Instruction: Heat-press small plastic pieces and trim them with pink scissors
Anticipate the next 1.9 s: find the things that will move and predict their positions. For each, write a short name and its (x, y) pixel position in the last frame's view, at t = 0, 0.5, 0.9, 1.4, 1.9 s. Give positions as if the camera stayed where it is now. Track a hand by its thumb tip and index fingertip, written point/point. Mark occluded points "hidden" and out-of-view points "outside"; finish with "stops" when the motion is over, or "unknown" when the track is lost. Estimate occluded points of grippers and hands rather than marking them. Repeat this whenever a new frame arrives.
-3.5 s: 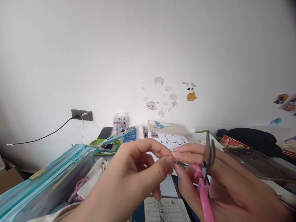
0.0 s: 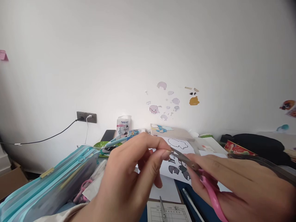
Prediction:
left hand: (165, 149)/(170, 161) (168, 151)/(171, 163) (162, 150)/(169, 166) (180, 153)/(173, 155) (162, 152)/(169, 168)

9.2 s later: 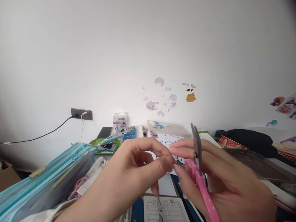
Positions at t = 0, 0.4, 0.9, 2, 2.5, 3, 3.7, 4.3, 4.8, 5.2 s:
pink-handled scissors: (200, 174) (199, 172) (190, 170) (202, 172) (203, 178) (208, 182) (209, 187) (206, 184) (195, 171) (187, 171)
tiny plastic cutout piece: (174, 160) (174, 156) (172, 152) (172, 159) (172, 160) (176, 161) (178, 160) (176, 159) (171, 147) (168, 148)
left hand: (183, 158)/(173, 169) (179, 156)/(181, 168) (176, 150)/(177, 165) (174, 159)/(186, 168) (171, 162)/(187, 179) (172, 168)/(189, 179) (178, 173)/(179, 173) (176, 164)/(176, 171) (172, 142)/(171, 154) (172, 142)/(174, 155)
right hand: (178, 159)/(174, 154) (179, 156)/(174, 158) (181, 159)/(172, 155) (174, 154)/(174, 159) (177, 157)/(176, 164) (186, 156)/(180, 160) (180, 167)/(178, 159) (186, 163)/(175, 156) (178, 163)/(182, 167) (177, 163)/(176, 168)

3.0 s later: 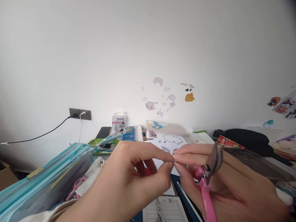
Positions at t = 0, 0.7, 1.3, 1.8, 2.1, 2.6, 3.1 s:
pink-handled scissors: (206, 182) (207, 186) (204, 184) (193, 171) (185, 171) (186, 172) (187, 174)
tiny plastic cutout piece: (175, 162) (176, 160) (175, 159) (169, 147) (166, 149) stops
left hand: (170, 168)/(187, 178) (177, 173)/(178, 173) (175, 164)/(174, 171) (171, 143)/(170, 154) (170, 142)/(172, 155) (168, 145)/(172, 159) (168, 144)/(173, 158)
right hand: (185, 156)/(178, 161) (179, 167)/(177, 159) (184, 163)/(174, 156) (177, 163)/(181, 167) (175, 163)/(174, 168) (179, 163)/(176, 171) (181, 163)/(178, 174)

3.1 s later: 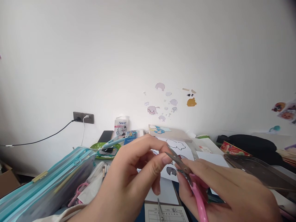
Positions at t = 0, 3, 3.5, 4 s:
pink-handled scissors: (192, 182) hidden hidden (201, 181)
tiny plastic cutout piece: (171, 158) (173, 164) (171, 161) (175, 165)
left hand: (172, 152)/(178, 166) (177, 155)/(172, 175) (175, 152)/(167, 171) (179, 163)/(174, 174)

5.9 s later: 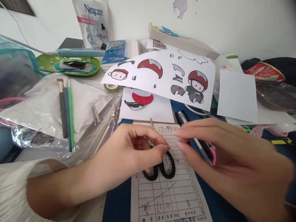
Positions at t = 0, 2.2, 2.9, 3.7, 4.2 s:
pink-handled scissors: (207, 148) (207, 148) (215, 155) hidden hidden
tiny plastic cutout piece: (168, 147) (169, 146) (165, 145) (162, 136) (162, 137)
left hand: (172, 152)/(169, 154) (170, 143)/(167, 153) (169, 143)/(162, 152) (165, 133)/(164, 146) (169, 139)/(172, 148)
right hand: (181, 140)/(177, 140) (216, 156)/(210, 142) (218, 160)/(214, 156) (166, 141)/(174, 138) (166, 141)/(169, 134)

